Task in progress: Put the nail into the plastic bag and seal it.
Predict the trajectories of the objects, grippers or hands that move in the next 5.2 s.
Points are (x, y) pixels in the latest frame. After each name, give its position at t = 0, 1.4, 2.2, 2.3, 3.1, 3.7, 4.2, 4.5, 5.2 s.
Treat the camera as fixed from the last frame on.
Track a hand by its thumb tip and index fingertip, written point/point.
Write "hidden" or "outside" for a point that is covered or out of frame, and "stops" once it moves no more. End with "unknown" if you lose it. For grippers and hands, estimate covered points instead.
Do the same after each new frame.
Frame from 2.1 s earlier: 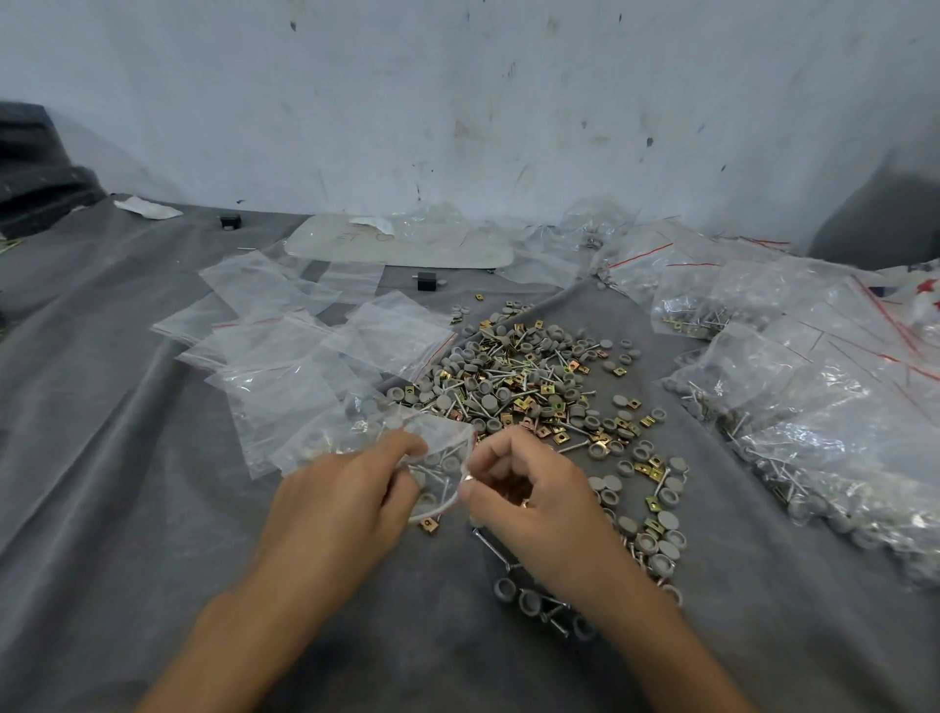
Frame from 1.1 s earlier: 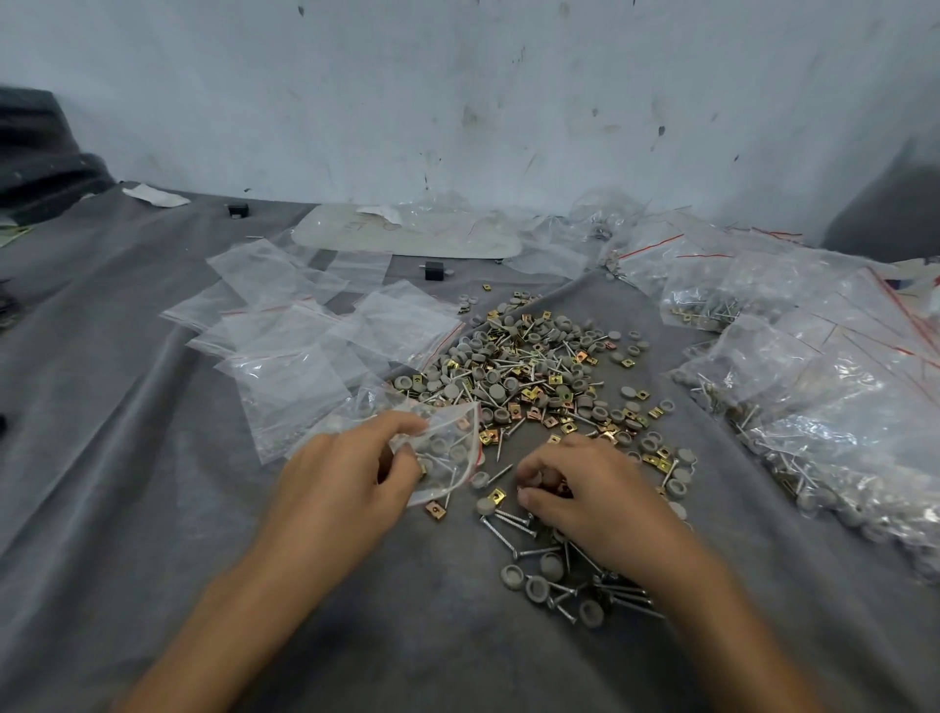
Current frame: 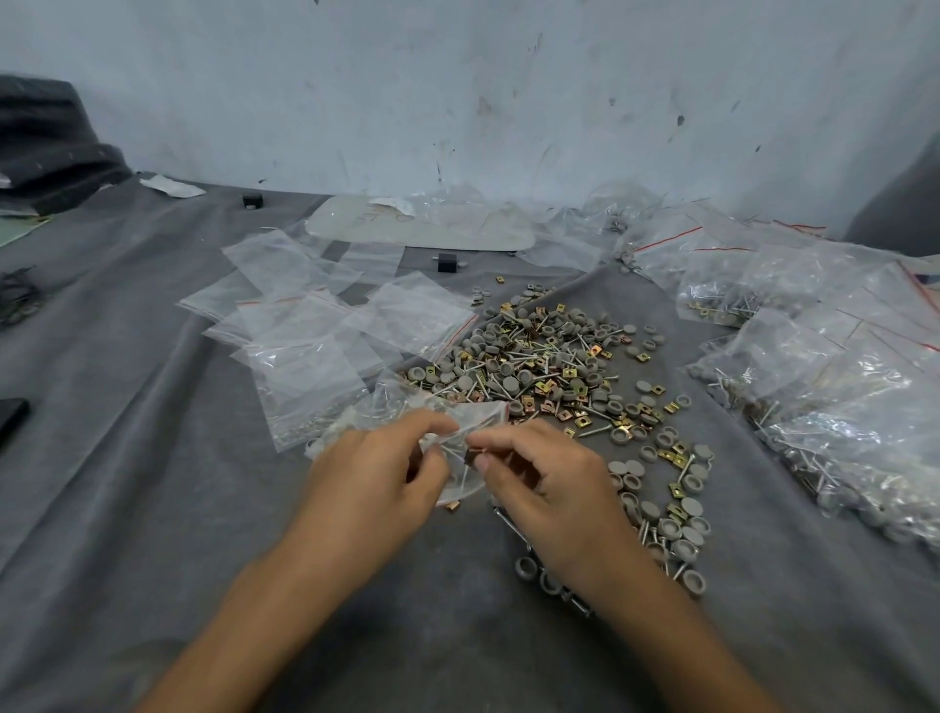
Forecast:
right hand: (483, 458)/(465, 433) (512, 476)/(513, 475) (549, 461)/(545, 462) (542, 475)/(544, 476) (488, 457)/(497, 466) (515, 503)/(527, 506) (522, 495)/(536, 498) (527, 482)/(537, 489) (491, 443)/(489, 451)

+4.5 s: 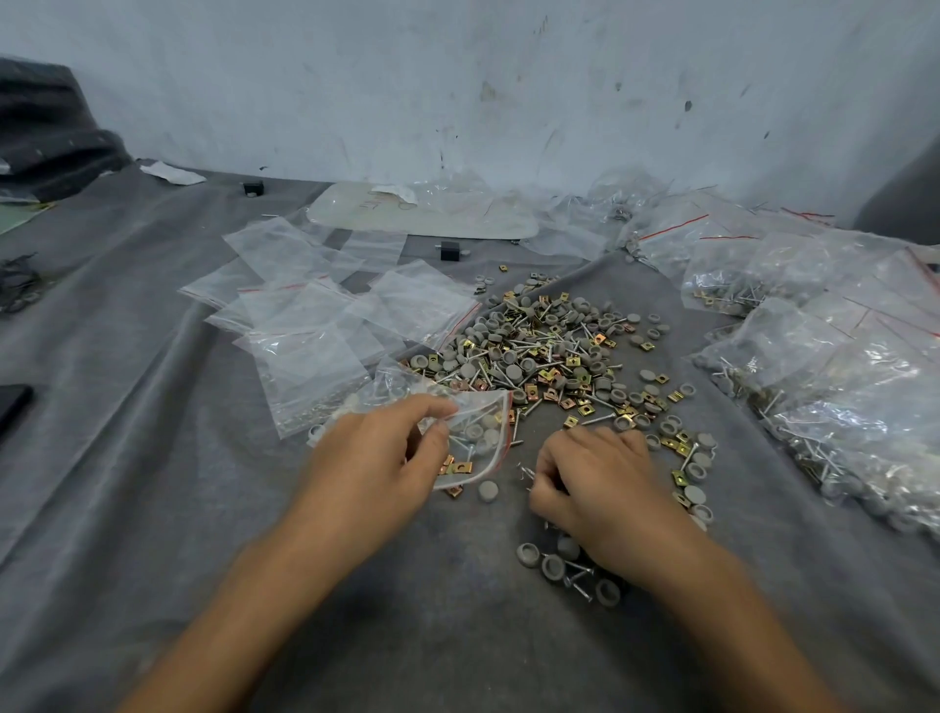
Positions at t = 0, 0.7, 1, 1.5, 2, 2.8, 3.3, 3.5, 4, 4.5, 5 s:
right hand: (530, 469)/(540, 476) (494, 430)/(492, 437) (513, 430)/(487, 417) (522, 493)/(549, 493) (533, 426)/(532, 434) (512, 443)/(499, 430) (549, 537)/(542, 516) (557, 549)/(543, 516) (513, 468)/(510, 454) (525, 495)/(537, 496) (536, 453)/(543, 471)

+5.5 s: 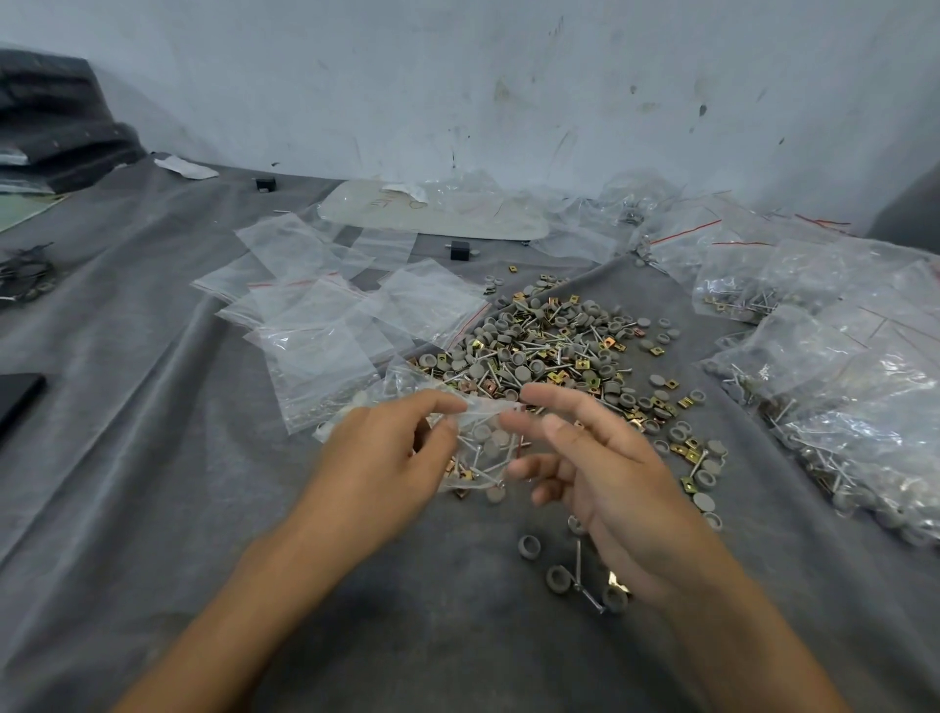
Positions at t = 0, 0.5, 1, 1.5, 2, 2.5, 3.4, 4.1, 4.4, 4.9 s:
clear zip bag with red seal: (461, 431) (336, 346) (412, 383) (428, 408) (410, 382) (410, 385) (439, 415) (323, 367) (291, 363) (356, 379)
left hand: (453, 416)/(472, 404) (291, 311)/(319, 305) (398, 367)/(418, 356) (440, 412)/(458, 392) (389, 366)/(409, 362) (386, 365)/(403, 360) (469, 420)/(483, 418) (283, 349)/(257, 350) (234, 366)/(204, 366) (350, 358)/(375, 351)
right hand: (542, 419)/(520, 393) (591, 402)/(574, 391) (522, 443)/(519, 441) (539, 425)/(524, 421) (513, 444)/(498, 434) (468, 459)/(470, 453) (492, 449)/(479, 425) (493, 493)/(476, 478) (491, 487)/(491, 483) (518, 442)/(514, 433)

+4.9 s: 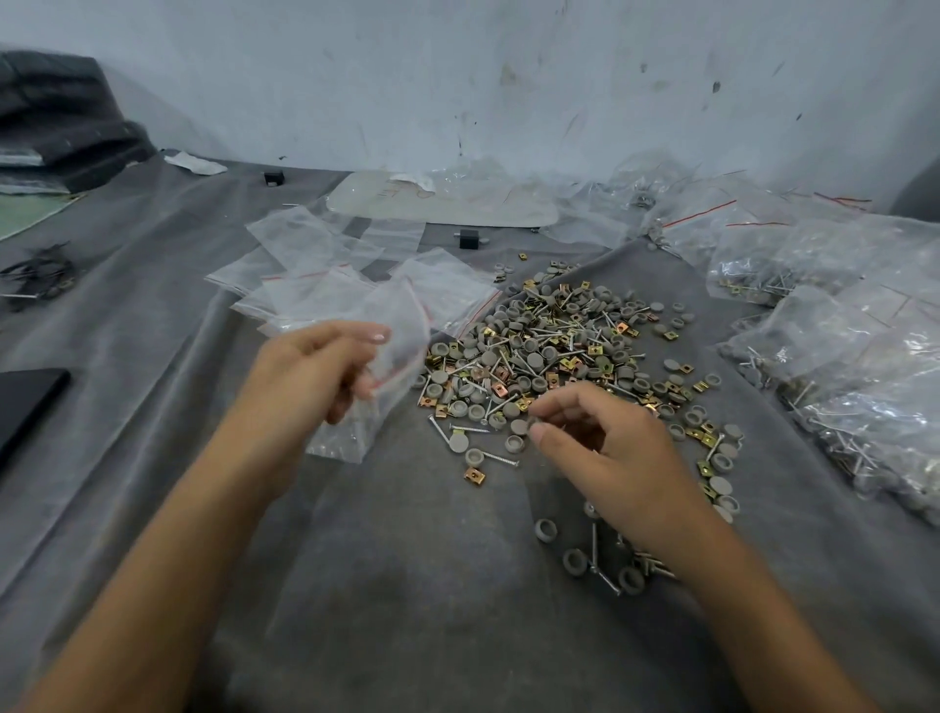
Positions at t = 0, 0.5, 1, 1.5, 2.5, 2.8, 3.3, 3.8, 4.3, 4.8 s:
clear zip bag with red seal: (370, 368) (459, 398) (443, 385) (453, 399) (465, 397) (472, 399) (467, 402) (468, 409) stops
gray plastic cap: (545, 531) (545, 531) (545, 531) (545, 531) (547, 533) (553, 532) (563, 530) (553, 457) hidden hidden
gray plastic cap: (576, 562) (576, 562) (576, 562) (576, 562) (576, 562) (576, 562) (576, 562) (576, 562) (576, 562) (564, 535)
left hand: (364, 347)/(388, 339) (451, 399)/(470, 387) (433, 380)/(450, 372) (466, 411)/(484, 404) (453, 399)/(475, 390) (467, 407)/(491, 398) (468, 409)/(490, 406) (476, 421)/(499, 420) stops
right hand: (532, 427)/(528, 418) (530, 407)/(522, 389) (506, 448)/(507, 437) (544, 408)/(545, 401) (542, 546)/(540, 523) (548, 523)/(552, 517) (545, 511)/(558, 514) (550, 461)/(564, 457) (548, 492)/(548, 487) (552, 538)/(565, 521)

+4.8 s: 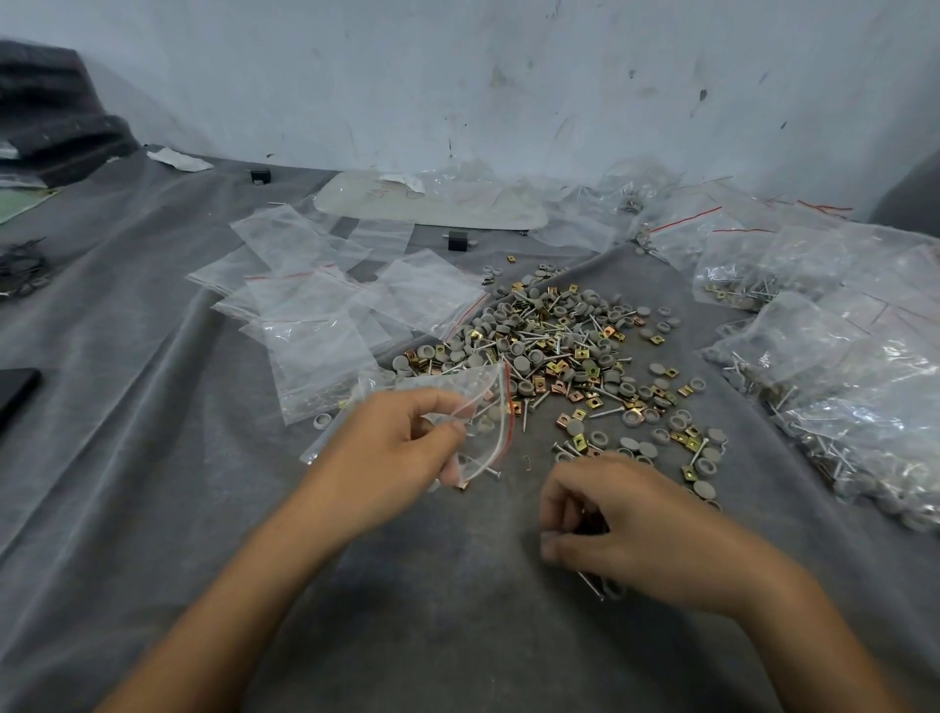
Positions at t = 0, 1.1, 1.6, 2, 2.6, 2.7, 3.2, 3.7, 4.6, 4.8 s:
clear zip bag with red seal: (460, 412) (457, 409) (452, 413) (458, 416) (456, 412) (456, 412) (454, 410) (454, 411) (488, 403) (477, 378)
gray plastic cap: hidden (577, 510) (577, 510) (577, 510) (577, 509) (570, 498) (564, 484) (548, 449) hidden hidden
left hand: (457, 419)/(482, 420) (453, 417)/(478, 416) (460, 424)/(487, 421) (465, 423)/(493, 408) (454, 423)/(481, 417) (459, 422)/(483, 418) (455, 421)/(482, 418) (463, 427)/(482, 420) (468, 427)/(477, 371) (447, 377)/(459, 342)
right hand: (535, 544)/(549, 526) (555, 471)/(546, 457) (541, 429)/(535, 422) (521, 446)/(514, 436) (563, 511)/(575, 500) (559, 495)/(570, 494) (571, 477)/(571, 479) (549, 441)/(554, 461) (536, 391)/(507, 386) (565, 384)/(558, 331)

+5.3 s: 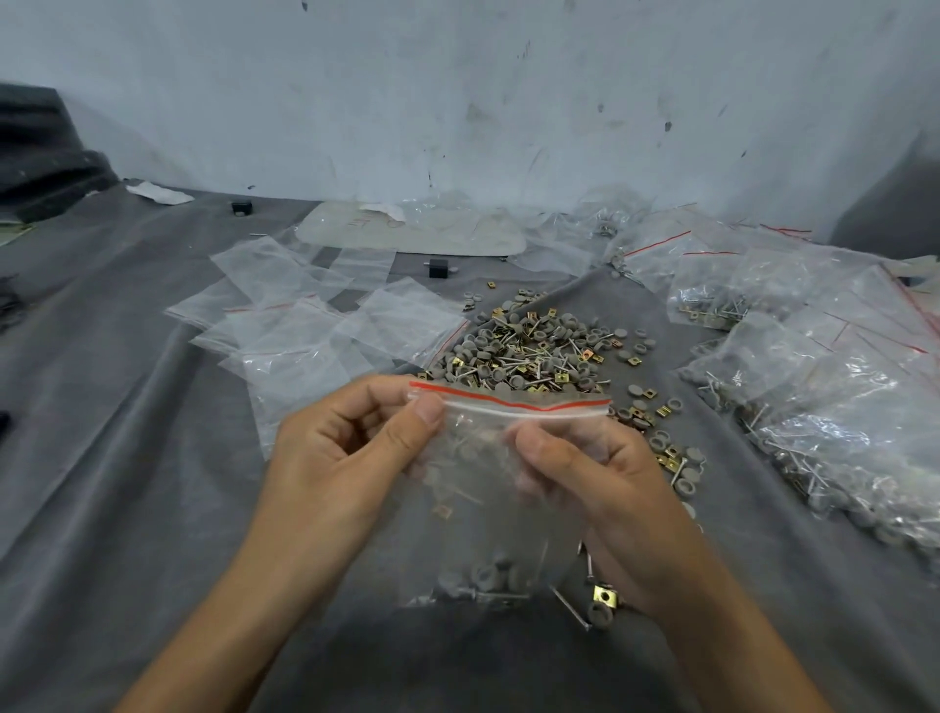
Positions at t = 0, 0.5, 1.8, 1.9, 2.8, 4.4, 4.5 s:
clear zip bag with red seal: (492, 500) (498, 538) (491, 517) (490, 521) (488, 538) (638, 350) (735, 332)
left hand: (454, 413)/(449, 405) (500, 459)/(502, 451) (504, 457)/(481, 426) (505, 466)/(485, 432) (509, 477)/(509, 450) unknown
right hand: (521, 434)/(501, 448) (518, 472)/(508, 442) (578, 432)/(557, 443) (564, 441)/(550, 451) (516, 465)/(508, 453) (660, 377)/(638, 386) (735, 372)/(711, 375)

